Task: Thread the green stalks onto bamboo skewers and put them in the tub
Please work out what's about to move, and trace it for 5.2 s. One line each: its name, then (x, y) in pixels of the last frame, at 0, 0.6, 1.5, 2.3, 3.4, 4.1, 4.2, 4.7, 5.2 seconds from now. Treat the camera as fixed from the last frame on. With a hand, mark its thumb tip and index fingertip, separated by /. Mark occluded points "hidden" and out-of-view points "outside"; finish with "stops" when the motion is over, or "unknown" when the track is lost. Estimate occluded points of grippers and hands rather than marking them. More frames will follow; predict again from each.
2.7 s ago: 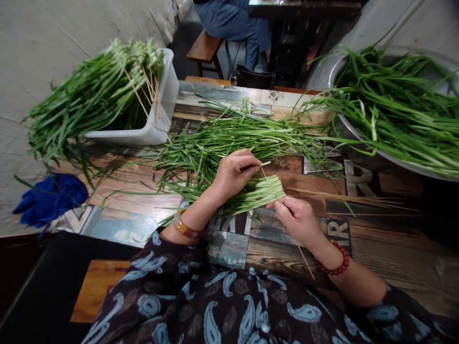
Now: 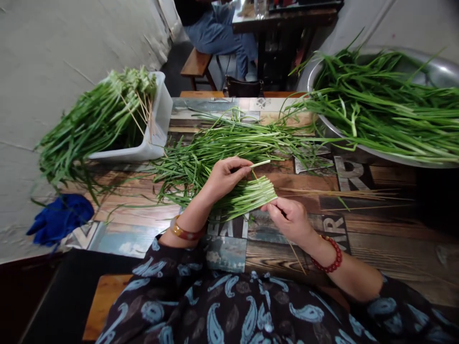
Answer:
bamboo skewer with bunch of green stalks: (251, 196) (252, 197) (252, 196) (248, 191) (227, 207) (211, 213) (214, 211) (224, 186) (276, 133)
single green stalk: (244, 169) (243, 173) (241, 175) (238, 177) hidden hidden hidden hidden hidden
left hand: (252, 169)/(254, 170) (253, 171)/(255, 175) (251, 172)/(252, 176) (260, 181)/(257, 185) (242, 189)/(239, 194) (226, 182)/(221, 193) (225, 187)/(219, 195) (220, 202)/(225, 183) (184, 167)/(182, 136)
right hand: (270, 206)/(263, 214) (271, 207)/(263, 213) (271, 205)/(263, 212) (271, 199)/(263, 200) (271, 206)/(261, 209) (260, 202)/(254, 204) (258, 204)/(253, 204) (275, 189)/(270, 185) unknown

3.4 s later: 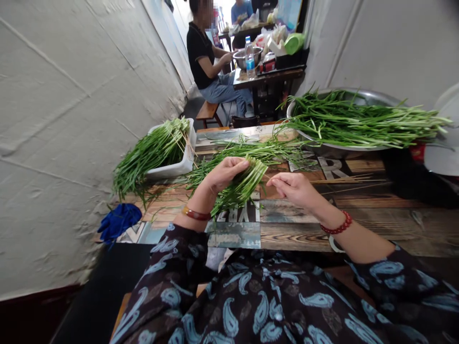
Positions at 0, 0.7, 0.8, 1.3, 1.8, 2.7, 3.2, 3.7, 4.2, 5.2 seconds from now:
bamboo skewer with bunch of green stalks: (244, 183) (237, 184) (239, 183) (245, 166) (265, 126) (247, 156) (244, 165) (242, 166) (240, 170) (244, 169)
left hand: (253, 165)/(251, 175) (244, 159)/(240, 173) (244, 160)/(239, 174) (240, 178)/(241, 171) (217, 162)/(213, 148) (243, 157)/(243, 149) (248, 134)/(249, 141) (247, 138)/(244, 143) (249, 143)/(248, 144) (246, 153)/(249, 152)
right hand: (271, 180)/(267, 187) (264, 175)/(261, 182) (263, 176)/(260, 183) (268, 155)/(267, 162) (305, 97)/(303, 109) (300, 153)/(293, 158) (285, 160)/(280, 166) (284, 162)/(278, 168) (282, 166)/(276, 171) (292, 160)/(287, 162)

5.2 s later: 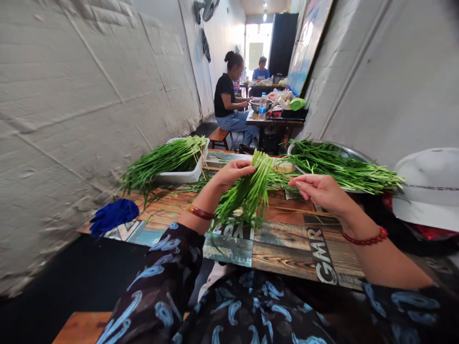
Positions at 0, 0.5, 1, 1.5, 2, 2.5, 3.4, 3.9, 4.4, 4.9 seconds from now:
bamboo skewer with bunch of green stalks: (251, 185) (263, 163) (226, 135) (231, 143) (208, 104) (115, 81) (179, 153) stops
left hand: (257, 172)/(259, 173) (230, 180)/(229, 174) (200, 189)/(200, 185) (212, 182)/(205, 165) (218, 211)/(218, 202) (212, 205)/(212, 196) (200, 206)/(203, 201) (178, 167)/(179, 158) (210, 186)/(213, 184) (217, 185)/(220, 183)
right hand: (292, 183)/(287, 186) (308, 160)/(302, 164) (265, 148)/(260, 150) (263, 158)/(258, 160) (238, 143)/(232, 145) (149, 103)/(146, 108) (203, 178)/(202, 175) unknown

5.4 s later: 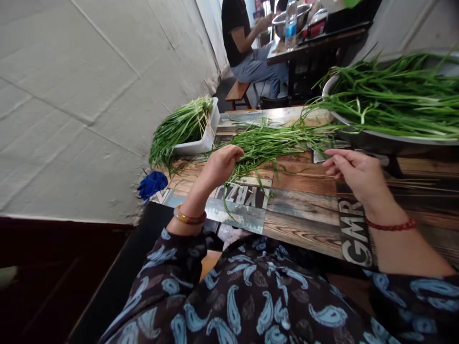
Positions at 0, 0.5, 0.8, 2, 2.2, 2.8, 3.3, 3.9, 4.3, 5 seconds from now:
bamboo skewer: hidden hidden hidden (350, 179) (296, 173) (272, 161) (320, 179) (315, 200) (313, 199) (317, 205)
left hand: (234, 162)/(244, 159) (235, 177)/(237, 179) (276, 152)/(276, 154) (300, 178)/(294, 182) (290, 166)/(287, 171) (235, 164)/(234, 168) (271, 172)/(270, 176) (281, 138)/(284, 136) (279, 150)/(280, 148) (271, 157)/(269, 158)
right hand: (331, 158)/(325, 155) (338, 156)/(329, 154) (355, 153)/(345, 150) (304, 179)/(301, 182) (309, 174)/(307, 178) (341, 171)/(336, 172) (279, 185)/(270, 185) (289, 170)/(284, 172) (289, 171)/(283, 173) (293, 171)/(286, 173)

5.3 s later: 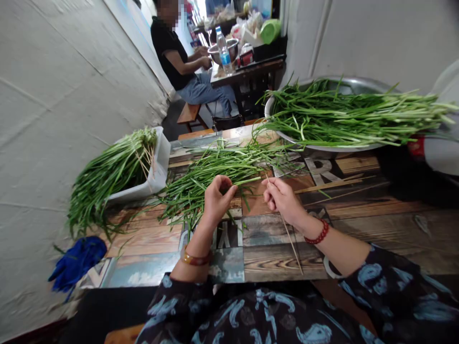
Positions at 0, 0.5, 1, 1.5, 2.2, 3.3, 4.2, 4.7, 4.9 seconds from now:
bamboo skewer: (284, 223) (286, 217) (283, 226) (280, 227) stops
single green stalk: (238, 183) (242, 195) (239, 196) (243, 197) (243, 195) (245, 198) stops
left hand: (235, 183)/(232, 182) (251, 196)/(254, 194) (247, 191)/(247, 194) (251, 194)/(251, 196) (253, 193)/(252, 195) (253, 195)/(252, 198) (233, 186)/(236, 187) (252, 195)/(252, 201) (255, 197)/(253, 204)
right hand: (266, 180)/(263, 183) (256, 189)/(258, 192) (259, 196)/(254, 200) (256, 202)/(251, 206) (257, 201)/(252, 205) (257, 200)/(255, 207) (255, 197)/(254, 205) (255, 201)/(255, 211) (256, 203)/(255, 212)

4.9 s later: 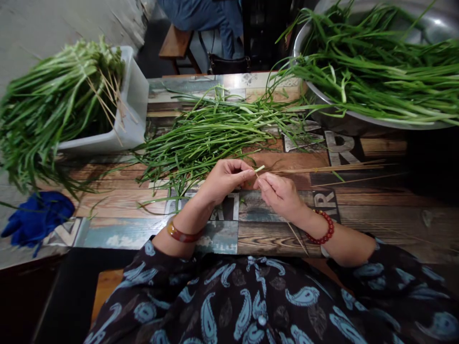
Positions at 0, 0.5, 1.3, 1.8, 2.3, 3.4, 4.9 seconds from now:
single green stalk: hidden hidden (238, 159) (240, 164) (239, 165) (244, 175) (243, 174)
left hand: (260, 174)/(255, 182) (238, 155)/(243, 151) (244, 160)/(245, 156) (251, 165)/(252, 167) (250, 166)/(251, 168) (255, 176)/(252, 180) (247, 139)/(249, 137)

